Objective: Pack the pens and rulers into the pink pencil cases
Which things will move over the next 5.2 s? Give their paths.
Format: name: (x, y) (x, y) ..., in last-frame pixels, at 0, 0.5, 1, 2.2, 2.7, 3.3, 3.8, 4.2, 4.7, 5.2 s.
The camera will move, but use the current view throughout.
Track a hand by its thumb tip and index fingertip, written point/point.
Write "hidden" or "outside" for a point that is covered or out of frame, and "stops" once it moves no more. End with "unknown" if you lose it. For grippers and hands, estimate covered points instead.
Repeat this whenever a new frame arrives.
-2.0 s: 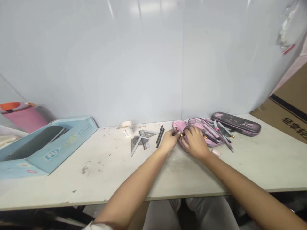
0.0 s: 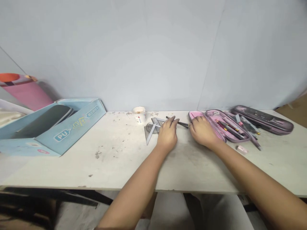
black pen: (183, 124) (199, 122) (200, 122) (200, 121) (199, 125) (209, 120) hidden hidden hidden hidden
black pen: (169, 118) (169, 118) (169, 118) (169, 118) (169, 118) (169, 118) (169, 118) (173, 121) (213, 117) hidden
left hand: (175, 129)/(179, 120) (192, 127)/(189, 125) (193, 126)/(188, 126) (187, 128)/(189, 123) (186, 129)/(189, 125) (198, 127)/(202, 118) (187, 128)/(186, 124) (178, 131)/(178, 127) (214, 132)/(215, 124) (198, 127)/(198, 120)
right hand: (190, 125)/(191, 125) (206, 121)/(205, 123) (211, 122)/(209, 122) (210, 124)/(208, 122) (210, 125)/(207, 124) (220, 123)/(216, 121) (212, 122)/(211, 122) (182, 123)/(181, 123) (219, 124)/(221, 122) (219, 126)/(219, 125)

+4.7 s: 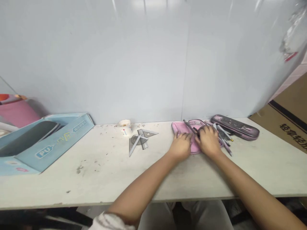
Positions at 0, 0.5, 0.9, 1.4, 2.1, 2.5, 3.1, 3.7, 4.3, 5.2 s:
large transparent set square: (133, 144) (133, 144) (133, 145) (138, 142) (187, 132) (182, 136) (183, 141) hidden hidden hidden
transparent protractor: (138, 140) (138, 140) (138, 140) (138, 140) (138, 140) (138, 140) (137, 143) (166, 125) (184, 136) (183, 140)
left hand: (191, 143)/(193, 134) (178, 138)/(178, 132) (137, 143)/(132, 138) (135, 140)/(132, 141) (186, 139)/(186, 131) (180, 139)/(182, 135) (137, 137)/(135, 134) (166, 129)/(166, 120) (180, 138)/(183, 134) (138, 135)/(141, 135)
right hand: (196, 135)/(199, 133) (197, 136)/(198, 135) (142, 149)/(142, 142) (140, 153)/(136, 150) (190, 138)/(189, 130) (184, 138)/(185, 139) (140, 149)/(142, 145) (174, 132)/(171, 125) (187, 137)/(185, 135) (142, 139)/(142, 140)

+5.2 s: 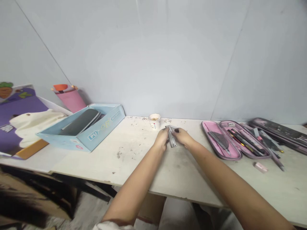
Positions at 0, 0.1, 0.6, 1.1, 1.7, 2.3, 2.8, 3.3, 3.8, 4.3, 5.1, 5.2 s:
pink hard-shell pencil case: (233, 140) (233, 140) (233, 140) (233, 140) (233, 140) (233, 140) (230, 136) (213, 137) (214, 131) (195, 122) (210, 131) (211, 134)
short straight ruler: (171, 137) (172, 136) (205, 123) (215, 135) (221, 139) (221, 139) (221, 139) hidden hidden hidden hidden hidden
small transparent set square: (177, 129) (177, 129) (177, 129) (177, 129) (174, 129) (213, 125) (221, 134) hidden hidden hidden hidden hidden
left hand: (169, 127)/(172, 128) (170, 128)/(173, 129) (213, 126)/(211, 123) unknown
right hand: (172, 133)/(171, 133) (172, 135)/(171, 133) (211, 133)/(208, 124) (217, 132)/(214, 130) (179, 131)/(176, 130) (215, 123)/(214, 119) (259, 134)/(258, 135) (236, 129)/(233, 129) (236, 124)/(227, 125) (206, 132)/(206, 129) (244, 131)/(241, 133) (241, 126)/(241, 130)

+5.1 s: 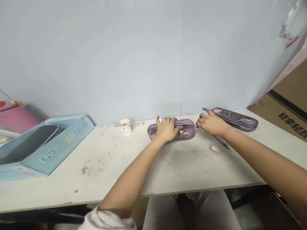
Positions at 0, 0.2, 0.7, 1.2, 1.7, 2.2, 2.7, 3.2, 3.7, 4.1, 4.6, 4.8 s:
pink hard-shell pencil case: (172, 130) (173, 132) (171, 133) (167, 134) (190, 123) (198, 121) (180, 127) (110, 163) (110, 150) (110, 146) stops
pink hard-shell pencil case: (235, 119) (235, 119) (235, 119) (235, 119) (235, 119) (235, 119) (235, 119) (235, 119) (235, 119) (235, 119) (227, 115) (225, 115)
pile of pens and rulers: (220, 136) (220, 136) (220, 136) (220, 136) (220, 136) (220, 136) (220, 136) (220, 136) (220, 136) (220, 136) (218, 122) (214, 121)
left hand: (181, 125)/(176, 122) (187, 130)/(181, 126) (179, 124)/(180, 128) (145, 126)/(151, 128) (188, 94)/(188, 99) (182, 98)/(188, 99) (176, 129)/(167, 121) (103, 155)/(103, 150) (125, 138)/(121, 131) (216, 150)/(209, 136) (228, 138)/(220, 124) (223, 135)/(216, 121)
right hand: (200, 124)/(199, 126) (195, 121)/(197, 124) (180, 122)/(180, 121) (179, 126)/(179, 125) (188, 114)/(191, 103) (204, 113)/(206, 104) (187, 125)/(188, 117) (111, 161)/(114, 160) (134, 142)/(135, 137) (217, 115)/(215, 115) (233, 119)/(236, 113) (230, 123)/(232, 115)

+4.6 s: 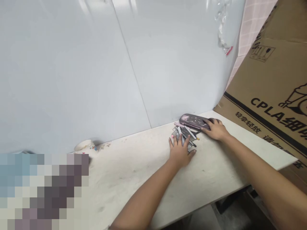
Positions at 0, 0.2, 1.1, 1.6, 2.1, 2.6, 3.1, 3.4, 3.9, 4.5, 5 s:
pink hard-shell pencil case: (197, 123) (195, 124) (158, 144) (145, 138) (131, 138) (127, 141) (124, 144) (124, 144) (125, 140) (135, 135) (119, 130)
pile of pens and rulers: (184, 135) (180, 136) (142, 151) (139, 154) stops
left hand: (197, 151)/(189, 135) (192, 148)/(185, 133) (144, 162)/(142, 147) (135, 135)/(142, 132) (136, 142)/(138, 130) (133, 145)/(137, 135) (131, 146)/(135, 137) (133, 146)/(137, 137) (135, 147)/(141, 136) (122, 142)/(122, 130) (110, 143)/(110, 138)
right hand: (201, 128)/(204, 120) (198, 132)/(200, 124) (155, 160)/(161, 145) (149, 165)/(151, 142) (149, 143)/(156, 133) (149, 143)/(152, 137) (146, 146)/(150, 141) (147, 146)/(151, 142) (153, 148)/(152, 144) (156, 144)/(156, 147) (162, 133)/(163, 137)

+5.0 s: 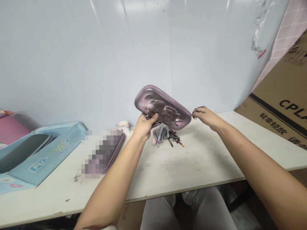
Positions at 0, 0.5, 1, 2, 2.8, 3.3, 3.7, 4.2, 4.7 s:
pink hard-shell pencil case: (163, 108) (164, 113) (192, 123) (214, 132) (215, 134) stops
pale pink pen: hidden hidden hidden (170, 127) (170, 127) (174, 128) (173, 136) (171, 138) (170, 138)
left hand: (160, 114)/(156, 113) (157, 115)/(159, 118) (195, 115)/(184, 116) (200, 138)/(199, 131) (150, 141)/(153, 137) (158, 143)/(161, 139) (172, 139)/(172, 129) (171, 130)/(170, 124) (172, 132)/(173, 139)
right hand: (194, 116)/(194, 119) (184, 126)/(183, 125) (198, 125)/(202, 124) (233, 131)/(230, 129) (168, 136)/(168, 135) (176, 129)/(180, 130) (170, 138)/(171, 137) (173, 144)/(174, 143) (171, 133)/(167, 132)

